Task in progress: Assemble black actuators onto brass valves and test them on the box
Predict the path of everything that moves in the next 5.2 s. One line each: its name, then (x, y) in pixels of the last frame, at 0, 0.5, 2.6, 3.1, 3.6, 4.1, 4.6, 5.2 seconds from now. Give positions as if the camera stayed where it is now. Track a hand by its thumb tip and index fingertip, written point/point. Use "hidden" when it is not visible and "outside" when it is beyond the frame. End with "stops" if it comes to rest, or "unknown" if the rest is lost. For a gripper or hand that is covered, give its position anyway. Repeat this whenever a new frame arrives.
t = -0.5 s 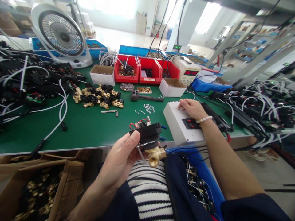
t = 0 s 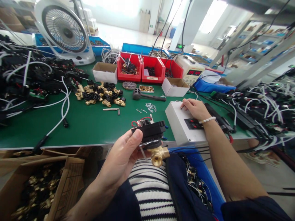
black actuator with brass valve attached: (152, 139) (152, 136) (142, 133) (144, 133) (144, 134) (138, 135) (127, 143) (151, 139)
left hand: (144, 127)/(153, 125) (142, 128)/(147, 121) (127, 118)/(149, 123) (131, 125)/(147, 126) (131, 124)/(147, 126) (133, 128)/(146, 129) (134, 129)/(143, 143) (148, 136)/(141, 118)

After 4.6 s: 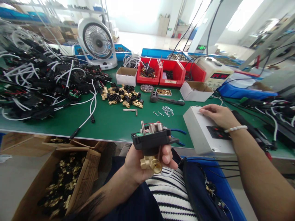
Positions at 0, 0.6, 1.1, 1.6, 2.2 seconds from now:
black actuator with brass valve attached: (152, 144) (175, 143) (177, 149) (179, 152) (177, 149)
left hand: (159, 132)/(169, 146) (175, 140)/(164, 121) (168, 134)/(172, 130) (171, 137)/(172, 131) (166, 131)/(173, 130)
right hand: (197, 109)/(201, 112) (200, 109)/(201, 112) (201, 110)/(202, 112) (201, 110)/(202, 112) (219, 111)/(217, 113)

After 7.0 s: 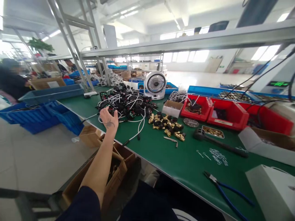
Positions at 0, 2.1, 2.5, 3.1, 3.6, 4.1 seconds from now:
black actuator with green circuit board and white cable: hidden (166, 155) (174, 154) stops
left hand: (116, 110)/(110, 106) (175, 146)/(173, 148) outside outside outside outside

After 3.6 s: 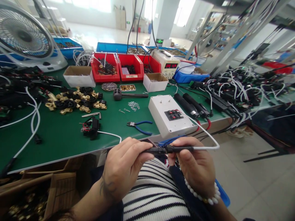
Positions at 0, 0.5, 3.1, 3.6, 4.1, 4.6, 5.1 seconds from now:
black actuator with green circuit board and white cable: (91, 127) (91, 127) (110, 144) (109, 149) (106, 151) (109, 125) (108, 160)
left hand: (153, 153)/(152, 147) (149, 152)/(152, 148) (121, 157)/(96, 123) (120, 163)/(92, 125) (110, 161)/(87, 128) (112, 130)/(106, 116) (106, 193)/(85, 135)

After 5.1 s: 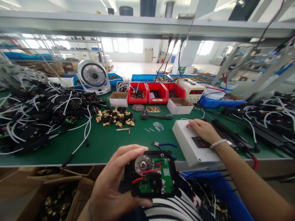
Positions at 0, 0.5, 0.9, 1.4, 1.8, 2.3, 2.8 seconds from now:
black actuator with green circuit board and white cable: (152, 174) (161, 176) (171, 187) (165, 190) (161, 183) (154, 192) (156, 199)
left hand: (150, 203)/(142, 151) (162, 208)/(149, 155) (151, 168)/(157, 166) (153, 170)/(156, 175) (150, 167)/(151, 171) (136, 159)/(140, 164) unknown
right hand: (188, 121)/(186, 127) (197, 147)/(183, 129) (193, 211)/(166, 160) outside/(159, 165) (154, 215)/(155, 163) (165, 216)/(149, 164) (162, 179)/(143, 176)

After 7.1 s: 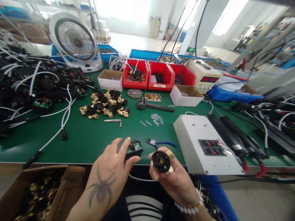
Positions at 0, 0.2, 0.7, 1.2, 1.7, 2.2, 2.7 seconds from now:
blue-handled cutting pliers: (157, 144) (157, 144) (157, 144) (157, 144) (165, 144) (199, 148) (176, 175)
brass valve with round black cap: (162, 161) (162, 162) (155, 164) (149, 167) (138, 165) (133, 158) (132, 158)
left hand: (136, 154)/(130, 139) (140, 156)/(132, 138) (146, 159)/(150, 158) (160, 177)/(157, 157) (143, 173)/(151, 163) (142, 167)/(143, 151) (144, 168)/(138, 143)
right hand: (171, 176)/(158, 151) (169, 179)/(161, 153) (146, 162)/(141, 156) (158, 152)/(147, 150) (167, 145)/(165, 151) (201, 153)/(192, 172) (163, 172)/(150, 174)

